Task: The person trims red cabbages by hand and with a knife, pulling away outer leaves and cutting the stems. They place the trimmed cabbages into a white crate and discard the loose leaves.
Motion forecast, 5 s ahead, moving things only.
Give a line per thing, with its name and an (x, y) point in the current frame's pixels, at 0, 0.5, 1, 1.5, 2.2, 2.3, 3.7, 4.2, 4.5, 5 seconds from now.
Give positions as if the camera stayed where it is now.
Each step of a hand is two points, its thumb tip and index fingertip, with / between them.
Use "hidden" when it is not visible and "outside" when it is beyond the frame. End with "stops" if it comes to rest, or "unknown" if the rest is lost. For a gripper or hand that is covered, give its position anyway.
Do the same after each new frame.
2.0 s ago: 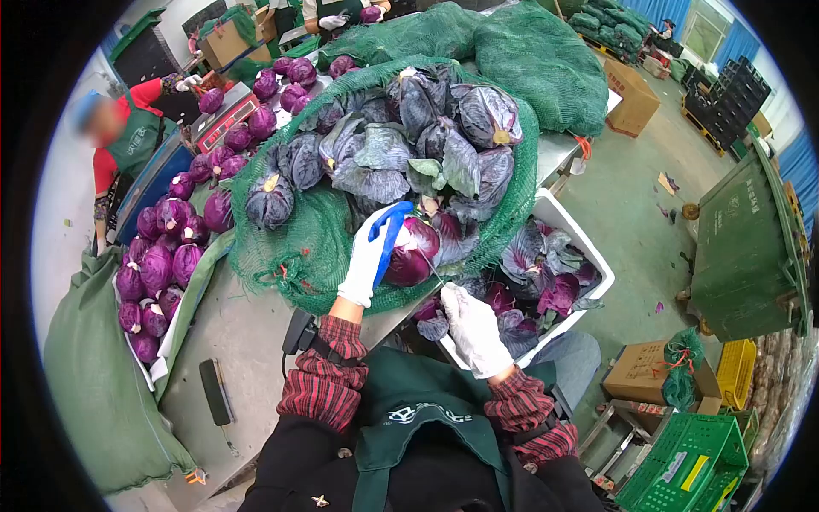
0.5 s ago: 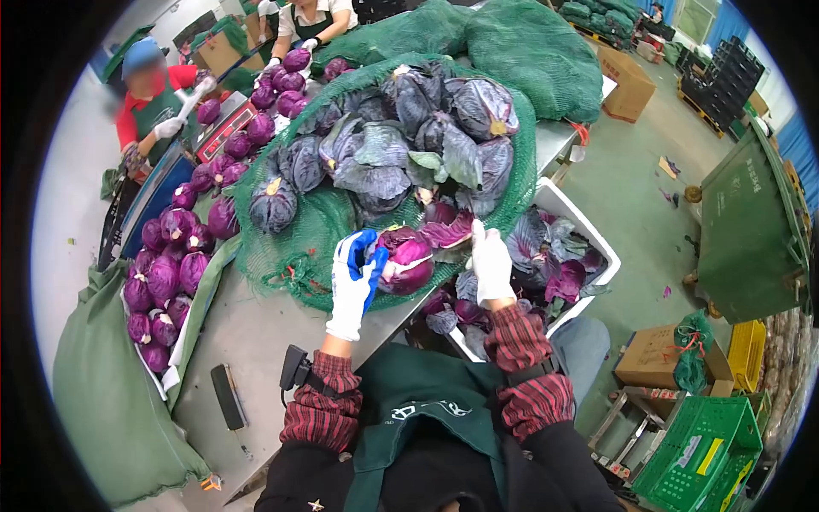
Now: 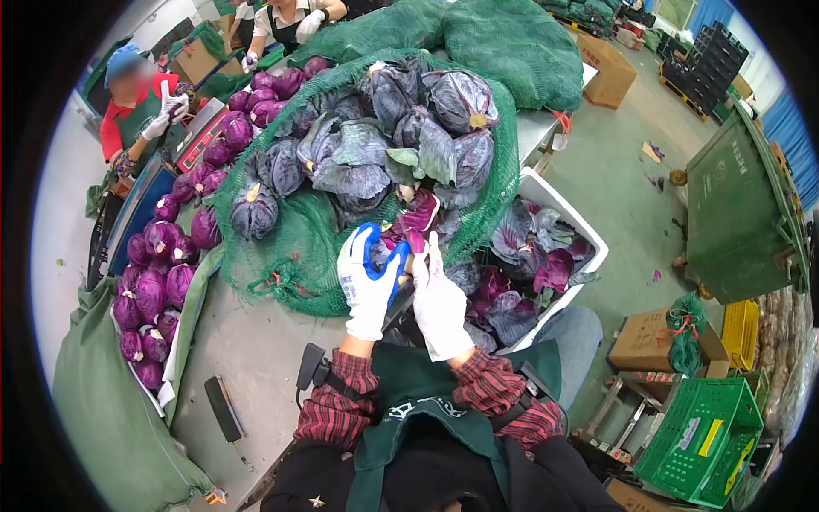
red cabbage: (392, 259) (394, 257) (382, 265) (370, 265) (366, 254) (366, 253) (362, 263) (402, 254) (408, 257) (400, 278)
knife: (451, 216) (449, 217) (447, 217) (394, 229) (408, 252) (396, 260) (423, 223) (519, 218) (426, 222) (436, 224)
left hand: (400, 250)/(375, 226) (401, 246)/(387, 224) (359, 260)/(357, 238) (366, 273)/(350, 251) (342, 233)/(347, 216) (342, 233)/(347, 217) (326, 253)/(343, 233) (407, 264)/(391, 220) (421, 281)/(405, 228) (411, 289)/(394, 242)
right hand: (417, 274)/(421, 242) (423, 270)/(426, 242) (451, 231)/(450, 241) (392, 271)/(395, 262) (421, 281)/(423, 266) (417, 286)/(418, 271) (398, 250)/(401, 250) (492, 234)/(506, 230) (420, 256)/(443, 229) (414, 253)/(437, 232)

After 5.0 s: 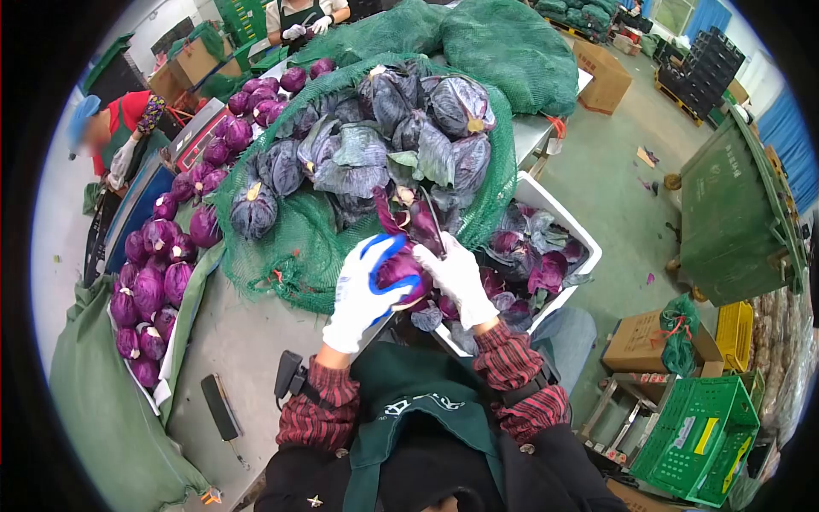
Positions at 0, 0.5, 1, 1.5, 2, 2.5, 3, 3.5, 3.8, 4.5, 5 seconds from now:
red cabbage: (399, 275) (388, 274) (393, 256) (406, 249) (401, 267) (405, 268) (397, 269) (406, 258) (396, 253) (404, 261) (382, 251)
knife: (434, 224) (424, 226) (414, 228) (434, 206) (416, 211) (399, 215) (411, 223) (423, 231) (423, 228) (422, 220) (480, 207)
left hand: (409, 287)/(394, 240) (401, 297)/(379, 249) (387, 248)/(380, 224) (392, 230)/(395, 210) (396, 276)/(381, 232) (418, 275)/(393, 227) (390, 265)/(372, 235) (421, 287)/(399, 228) (398, 283)/(383, 228) (415, 295)/(407, 236) (381, 282)/(365, 226)
right hand: (413, 252)/(434, 233) (440, 238)/(449, 236) (406, 259)/(433, 226) (432, 230)/(438, 238) (434, 235)/(449, 212) (414, 244)/(418, 239) (453, 216)/(464, 205) (423, 262)/(444, 230) (466, 235)/(469, 234) (426, 256)/(434, 252) (459, 232)/(471, 223)

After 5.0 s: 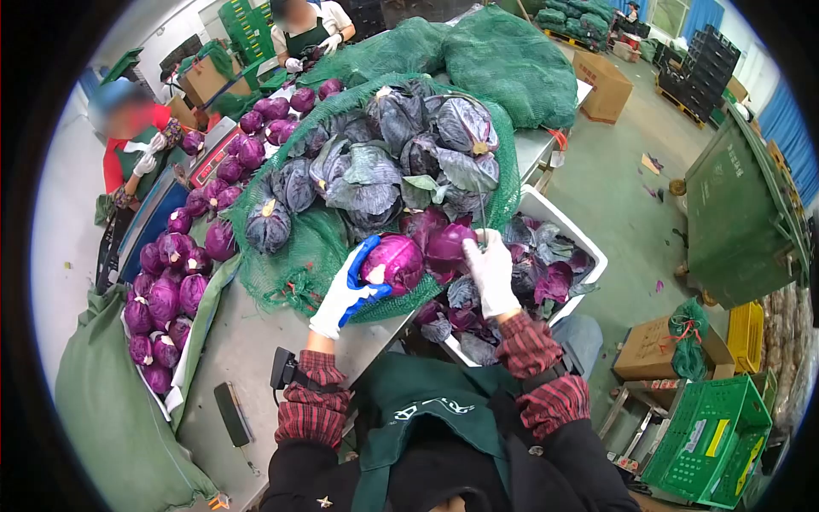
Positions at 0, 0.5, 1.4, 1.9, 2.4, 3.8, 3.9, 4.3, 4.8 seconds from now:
red cabbage: (392, 264) (393, 262) (370, 293) (198, 235) hidden hidden hidden hidden hidden
red cabbage: (366, 188) (366, 188) (366, 188) (366, 188) (366, 188) (392, 241) (391, 255) (383, 251) (370, 239)
knife: (484, 220) (411, 242) hidden hidden hidden hidden hidden hidden hidden
bunch of gray-green cabbage leaves: hidden hidden hidden hidden hidden (443, 186) (436, 192) (541, 245) hidden
left hand: (390, 293)/(375, 240) (407, 268)/(394, 228) (384, 312)/(362, 266) (169, 246)/(193, 223) (312, 198)/(313, 175) (395, 261)/(375, 203) (400, 278)/(379, 214) (394, 262)/(382, 221) (493, 327)/(493, 289)
right hand: (464, 245)/(476, 237) (411, 274)/(421, 266) (406, 259)/(414, 236) (502, 285)/(506, 275) (497, 295)/(514, 284) (413, 202)/(416, 197) (411, 208)/(417, 193) (544, 231)/(544, 248) (536, 235)/(555, 241)

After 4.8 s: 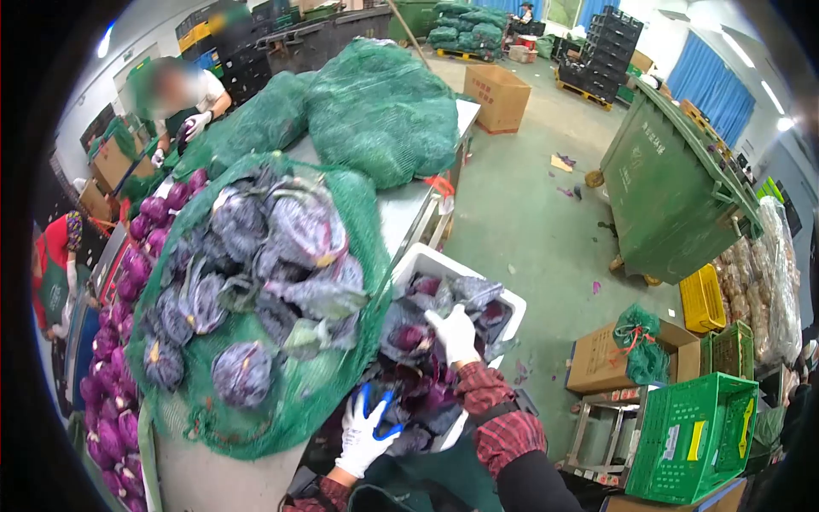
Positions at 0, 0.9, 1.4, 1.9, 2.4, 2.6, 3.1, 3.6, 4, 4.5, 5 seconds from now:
red cabbage: (243, 374) (243, 374) (243, 374) (253, 390) (253, 389) (256, 388) (244, 403) (262, 391) (274, 411) (270, 397) (272, 392)
knife: hidden hidden (456, 327) (289, 384) hidden hidden hidden hidden (357, 362) (319, 372) (281, 381)
left hand: (397, 433)/(385, 397) (391, 390)/(376, 373) (408, 434)/(402, 402) (262, 406)/(235, 372) (256, 389)/(230, 364) (261, 387)/(233, 363) (252, 429)/(220, 406) (261, 393)/(237, 365) (281, 419)/(256, 385) (243, 406)/(240, 373) (250, 390)/(241, 376)
right hand: (426, 316)/(452, 312) (415, 330)/(428, 328) (442, 355)/(449, 350) (304, 412)/(308, 390) (290, 396)/(294, 393) (291, 390)/(295, 386) (272, 394)/(270, 372) (279, 414)/(268, 383) (341, 403)/(344, 376) (391, 383)/(393, 392) (265, 419)/(289, 390)

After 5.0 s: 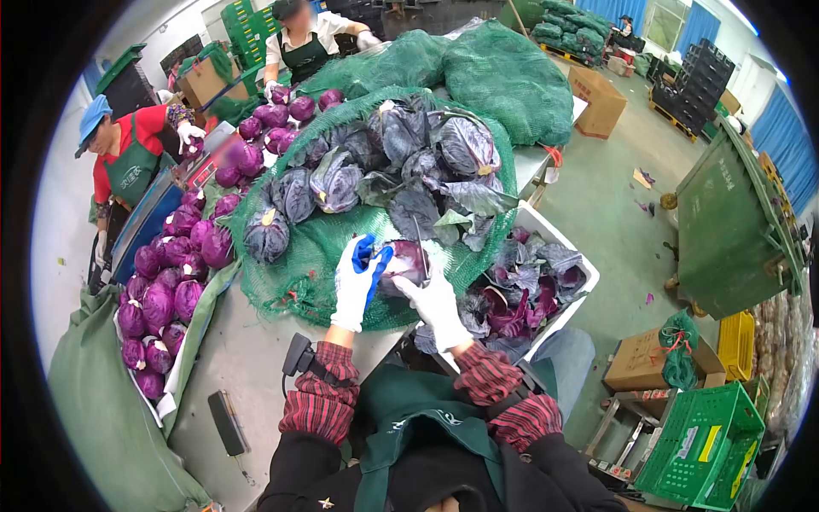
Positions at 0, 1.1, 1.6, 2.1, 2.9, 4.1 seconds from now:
red cabbage: (398, 268) (400, 271) (414, 269) (403, 282) (380, 276) (395, 273)
knife: (421, 252) (416, 250) (431, 241) (462, 246) hidden (403, 267)
left hand: (388, 254)/(378, 243) (418, 282)/(398, 246) (431, 270)/(419, 241) (402, 276)/(393, 253) (381, 294)/(369, 255) (402, 288)/(387, 241)
right hand: (396, 281)/(419, 267) (424, 283)/(428, 260) (438, 265)/(437, 268) (458, 264)/(456, 274) (449, 272)/(476, 254) (415, 287)/(427, 271)

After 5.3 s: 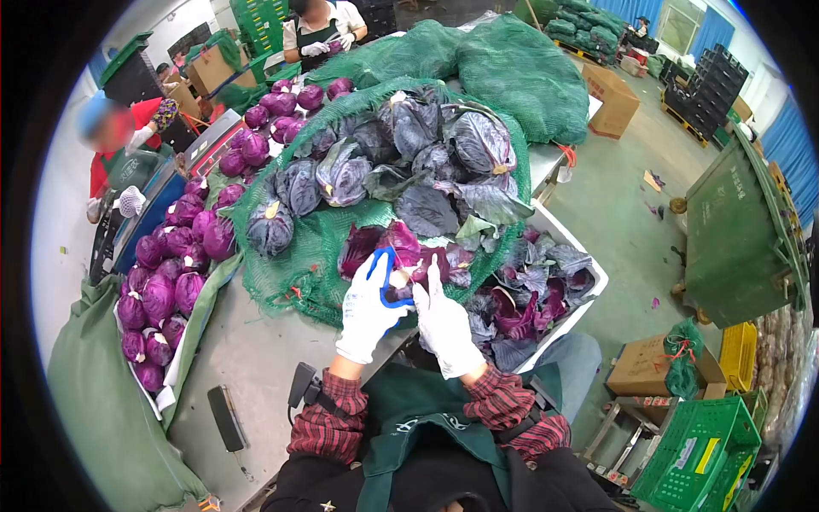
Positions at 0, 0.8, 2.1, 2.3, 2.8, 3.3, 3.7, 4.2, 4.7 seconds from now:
red cabbage: (399, 282) (393, 282) (386, 295) (392, 302) (386, 279) (388, 261) (392, 262) (391, 270) (394, 274)
knife: hidden (458, 242) hidden hidden (417, 247) (423, 275) (408, 234) (408, 236) (445, 225)
left hand: (409, 306)/(386, 252) (411, 303)/(372, 260) (395, 295)/(380, 253) (406, 314)/(390, 271) (392, 294)/(371, 255) (382, 242)/(385, 226) (392, 251)/(391, 234) (396, 263)/(396, 240) (397, 286)/(397, 252)
right hand: (414, 291)/(435, 260) (455, 255)/(462, 266) (401, 273)/(404, 272) (422, 258)/(429, 260) (406, 285)/(411, 270) (437, 293)/(436, 283) (411, 262)/(418, 237) (408, 270)/(422, 268) (430, 255)/(438, 257)

